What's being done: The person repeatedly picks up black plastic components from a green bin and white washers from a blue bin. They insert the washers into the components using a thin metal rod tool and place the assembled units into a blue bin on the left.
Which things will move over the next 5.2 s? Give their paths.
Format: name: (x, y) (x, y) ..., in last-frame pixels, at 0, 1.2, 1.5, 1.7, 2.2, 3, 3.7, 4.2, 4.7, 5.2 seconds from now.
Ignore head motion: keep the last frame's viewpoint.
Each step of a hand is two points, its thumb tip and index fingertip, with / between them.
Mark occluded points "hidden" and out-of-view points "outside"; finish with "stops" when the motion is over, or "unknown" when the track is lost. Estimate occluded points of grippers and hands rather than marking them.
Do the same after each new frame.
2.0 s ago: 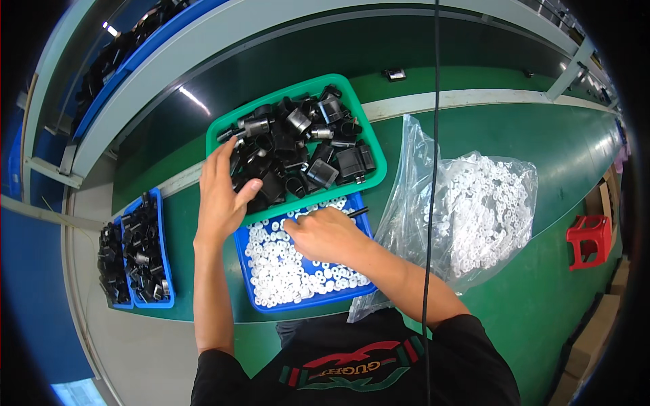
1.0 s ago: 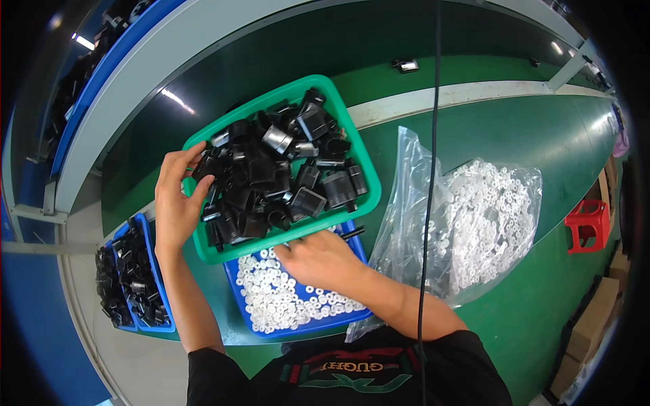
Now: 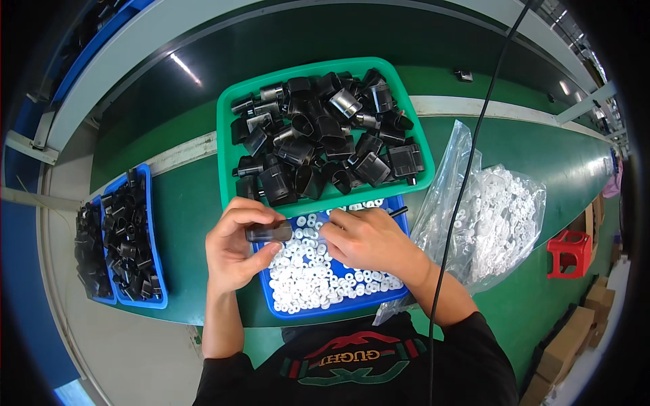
black plastic component: (269, 232) (304, 239) (302, 238) (305, 238) (317, 238) (297, 272) (308, 270) (299, 282) (304, 282) (304, 289)
thin black rod tool: (396, 212) hidden hidden hidden hidden (370, 222) hidden hidden (330, 284) (310, 280)
left hand: (284, 248)/(276, 215) (327, 265)/(315, 216) (329, 266)/(309, 210) (325, 268)/(303, 206) (323, 291)/(303, 214) (339, 295)/(335, 277) (321, 316)/(325, 241) (329, 299)/(336, 267) (327, 299)/(320, 286) (325, 309)/(329, 285)
right hand: (335, 240)/(338, 236) (337, 258)/(334, 245) (331, 268)/(328, 239) (326, 264)/(321, 232) (334, 264)/(333, 239) (374, 260)/(346, 242) (342, 291)/(331, 265) (333, 293)/(317, 271) (372, 336)/(405, 331) (321, 328)/(343, 329)

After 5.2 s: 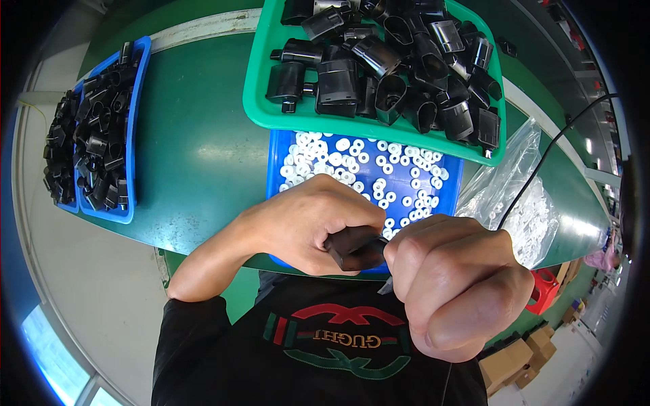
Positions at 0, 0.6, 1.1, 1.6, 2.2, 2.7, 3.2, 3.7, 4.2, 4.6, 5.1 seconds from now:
black plastic component: (354, 248) (341, 244) (331, 244) (323, 247) (150, 274) outside outside outside outside hidden hidden
black plastic component: (323, 24) (323, 24) (323, 24) (323, 24) (323, 24) (323, 24) (323, 24) (323, 24) (306, 19) (322, 152) (359, 207)
thin black rod tool: (384, 244) (373, 238) (364, 232) hidden hidden (467, 220) (455, 212) (452, 214) (459, 218) (465, 220) (454, 228)
left hand: (349, 270)/(360, 239) (352, 249)/(344, 231) (348, 253)/(347, 229) (345, 250)/(348, 234) (287, 241)/(270, 197) (296, 165)/(275, 114) outside (314, 62)/(325, 16) (301, 45)/outside (324, 172)/(344, 124) (348, 232)/(380, 182)
right hand: (384, 320)/(429, 333) (370, 307)/(390, 322) (371, 293)/(413, 320) (353, 305)/(387, 317) (425, 213)/(419, 207) (400, 193)/(406, 183) (380, 195)/(392, 193) (377, 200)/(389, 198) (391, 190)/(403, 194) (398, 195)/(404, 189) (395, 228)/(420, 207)

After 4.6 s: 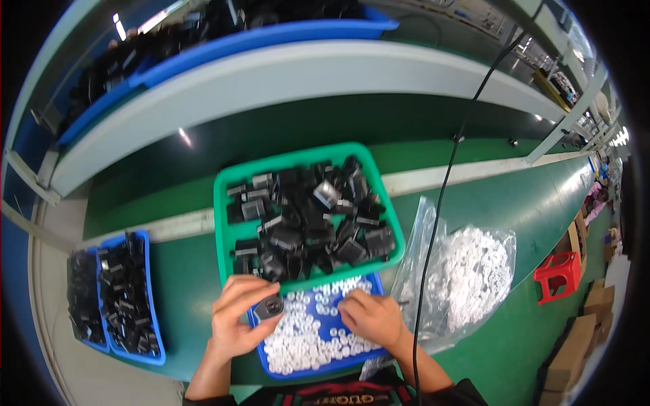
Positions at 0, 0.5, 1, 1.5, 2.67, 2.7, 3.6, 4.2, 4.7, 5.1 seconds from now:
black plastic component: (268, 308) (297, 329) (303, 334) (304, 332) (307, 338) (307, 337) (298, 345) (291, 339) (272, 335) (254, 309)
thin black rod tool: (402, 302) (386, 315) (366, 330) (339, 348) (347, 360) (347, 360) (298, 339) (329, 330) (354, 322) (389, 307)
white washer: hidden (344, 325) (301, 338) hidden hidden hidden hidden hidden hidden hidden
left hand: (276, 316)/(275, 290) (304, 345)/(303, 314) (310, 351)/(308, 327) (317, 353)/(299, 328) (313, 351)/(317, 311) (316, 351)/(317, 311) (324, 353)/(307, 334) (323, 353)/(302, 331) (297, 335)/(282, 322) (277, 305)/(248, 288)
right hand: (344, 309)/(344, 304) (335, 334)/(340, 317) (304, 356)/(300, 328) (302, 352)/(311, 319) (321, 352)/(306, 326) (323, 352)/(307, 327) (305, 378)/(330, 377) (297, 367)/(319, 366) (360, 362)/(359, 357) (337, 320)/(328, 306)

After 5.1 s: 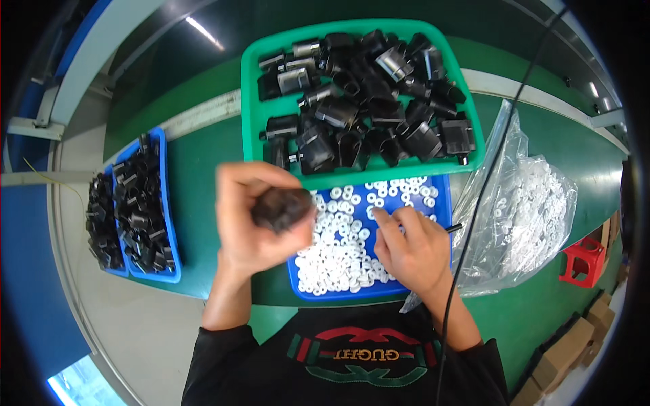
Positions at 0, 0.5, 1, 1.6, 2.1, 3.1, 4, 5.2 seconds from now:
black plastic component: (281, 208) (224, 42) (288, 0) (288, 0) hidden hidden hidden hidden
black plastic component: hidden hidden hidden (300, 87) (318, 226) (354, 233) (351, 241) (346, 246)
thin black rod tool: (453, 228) (443, 223) (443, 223) (444, 223) (458, 229) (406, 271) (402, 262) (391, 270)
white washer: hidden hidden hidden hidden (384, 222) (365, 252) hidden hidden
left hand: (318, 205)/(278, 177) (235, 56)/(221, 46) (305, 48)/(340, 25) (288, 94)/(302, 69) (318, 244)/(321, 204) (337, 247)/(360, 211) (330, 260)/(353, 218) (348, 272)/(362, 221)
right hand: (388, 233)/(380, 214) (378, 229)/(378, 221) (378, 233)/(378, 224) (376, 230)/(374, 220) (390, 234)/(389, 222) (365, 259)/(368, 244) (355, 265)/(358, 227) (354, 263)/(354, 232)

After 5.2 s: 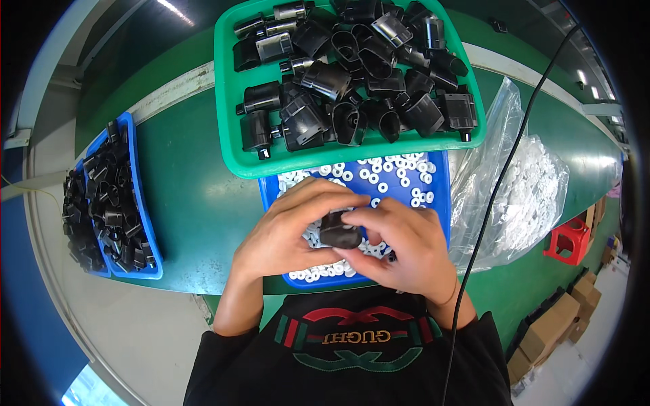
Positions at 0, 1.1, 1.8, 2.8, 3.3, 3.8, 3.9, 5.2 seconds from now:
black plastic component: (340, 230) (336, 237) (328, 239) (332, 229) (327, 244) (326, 251) (327, 251) (213, 3)
thin black rod tool: (392, 256) hidden (420, 271) (451, 207) (454, 203) (455, 199) (454, 198) (443, 193)
left hand: (344, 257)/(356, 202) (355, 249)/(352, 221) (355, 247)/(344, 220) (347, 228)/(338, 219) (350, 238)/(343, 235) (355, 246)/(344, 238) (355, 245)/(345, 239) (243, 10)/(224, 8)
right hand: (350, 249)/(351, 216) (351, 277)/(388, 292) (343, 257)/(372, 279) (376, 214)/(376, 200) (383, 208)/(380, 191) (397, 215)/(390, 203) (404, 224)/(399, 218) (373, 202)/(375, 192)

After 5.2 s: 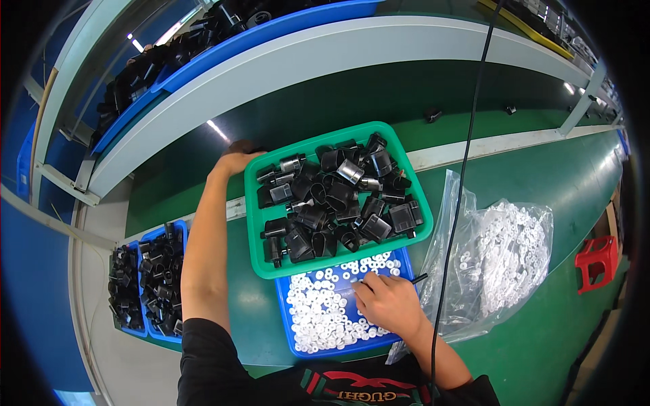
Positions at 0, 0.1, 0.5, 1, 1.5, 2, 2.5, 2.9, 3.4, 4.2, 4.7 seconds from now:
black plastic component: (242, 148) (244, 142) (267, 149) (267, 149) (267, 149) (267, 149) hidden hidden hidden hidden hidden
black plastic component: hidden hidden hidden (315, 177) (293, 273) (321, 298) (320, 298) (320, 300) (322, 311) (322, 324) (325, 324)
thin black rod tool: (417, 279) (418, 279) (419, 278) (420, 278) (421, 279) (416, 272) (377, 272) (353, 315) (370, 283) (339, 299) (308, 306)
left hand: (264, 152)/(251, 147) (264, 147)/(251, 139) (354, 178)/(354, 147) (327, 186)/(328, 167) (282, 270)/(300, 251) (324, 309)/(326, 285) (320, 306)/(320, 281) (325, 314)/(318, 280) (330, 323)/(321, 278) (333, 325)/(332, 311) (335, 321)/(331, 309)
right hand: (362, 296)/(361, 287) (361, 297)/(361, 289) (362, 294)/(361, 288) (363, 294)/(361, 287) (364, 295)/(364, 290) (369, 296)/(362, 290) (338, 315)/(337, 306) (328, 315)/(327, 287) (329, 325)/(329, 300) (350, 341)/(355, 332) (312, 349)/(328, 339)

